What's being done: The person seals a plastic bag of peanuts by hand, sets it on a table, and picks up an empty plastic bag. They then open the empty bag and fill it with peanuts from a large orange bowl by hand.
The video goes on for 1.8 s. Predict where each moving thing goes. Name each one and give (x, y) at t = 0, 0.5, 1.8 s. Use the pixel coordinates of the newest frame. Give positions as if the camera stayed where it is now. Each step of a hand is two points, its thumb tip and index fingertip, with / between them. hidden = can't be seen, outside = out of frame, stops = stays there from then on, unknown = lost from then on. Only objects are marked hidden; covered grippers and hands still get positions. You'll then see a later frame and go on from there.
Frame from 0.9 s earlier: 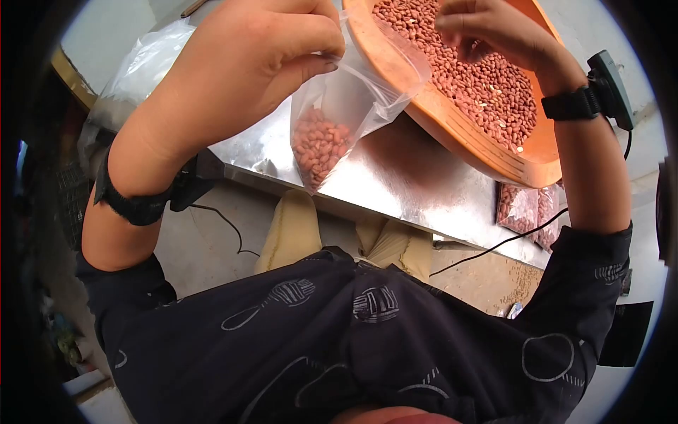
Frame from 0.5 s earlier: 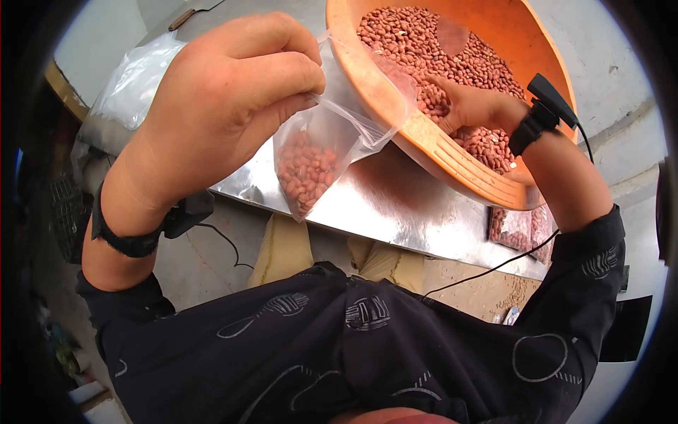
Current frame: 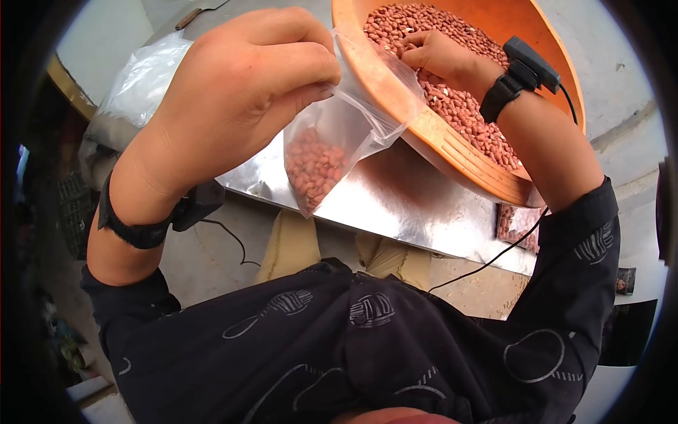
right hand: (398, 62)/(395, 59) (412, 16)/(410, 20) (431, 119)/(425, 82)

